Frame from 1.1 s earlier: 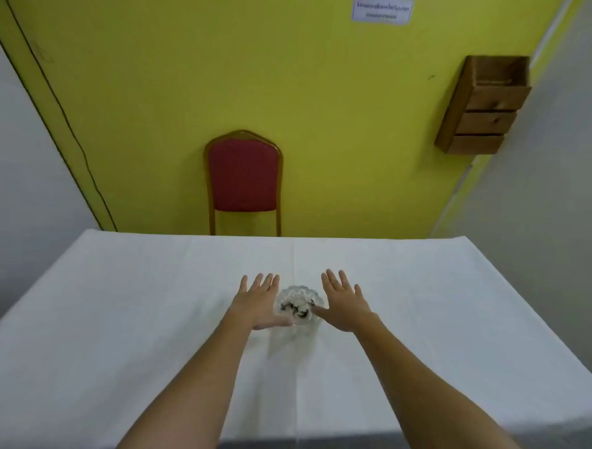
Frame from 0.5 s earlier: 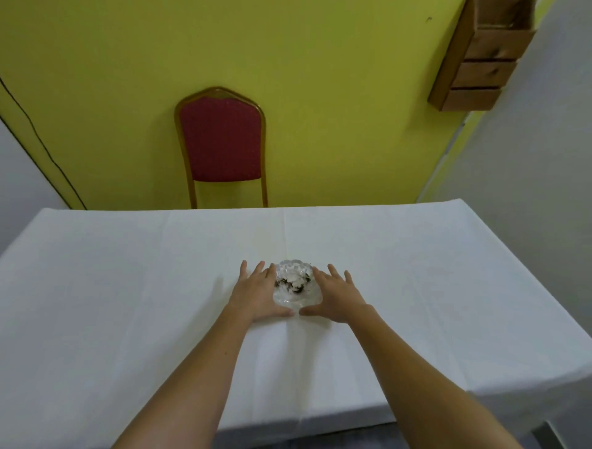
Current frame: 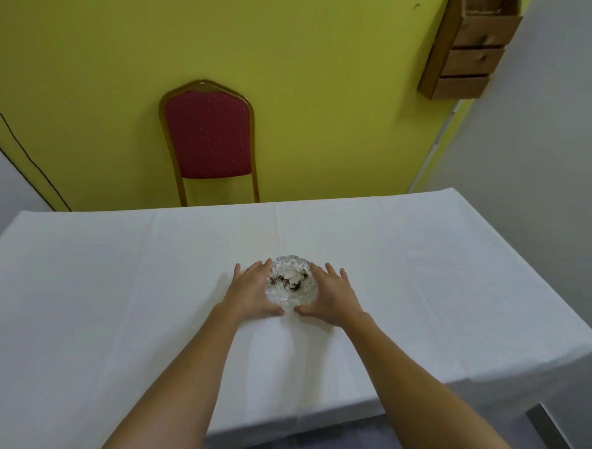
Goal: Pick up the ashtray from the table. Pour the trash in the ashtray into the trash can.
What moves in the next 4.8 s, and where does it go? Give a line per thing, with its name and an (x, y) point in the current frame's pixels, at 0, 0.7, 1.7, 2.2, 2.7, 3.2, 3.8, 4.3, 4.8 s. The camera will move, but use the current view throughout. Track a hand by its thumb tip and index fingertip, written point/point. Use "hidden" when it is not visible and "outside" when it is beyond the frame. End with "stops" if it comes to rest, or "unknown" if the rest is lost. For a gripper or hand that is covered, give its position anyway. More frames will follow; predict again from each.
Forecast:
clear glass ashtray: (290, 280) (564, 262) outside outside outside outside outside outside outside
left hand: (286, 311)/(270, 255) (521, 290)/(510, 215) outside outside outside outside outside outside outside
right hand: (295, 307)/(310, 260) (549, 294)/(584, 233) outside outside outside outside outside outside outside

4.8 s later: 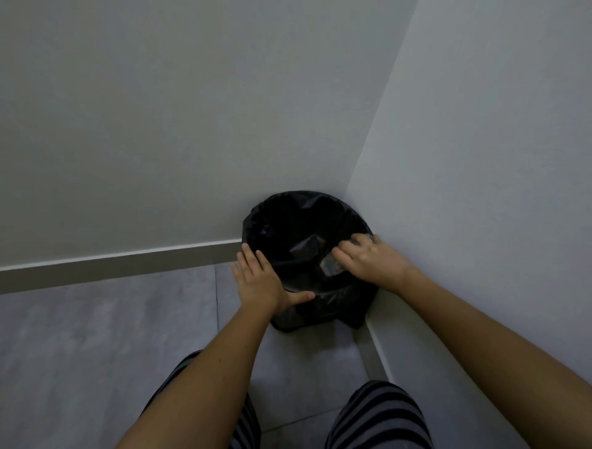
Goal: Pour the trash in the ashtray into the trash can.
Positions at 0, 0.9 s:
clear glass ashtray: (340, 259) (334, 246)
right hand: (348, 255)/(341, 248) (351, 248)/(340, 233)

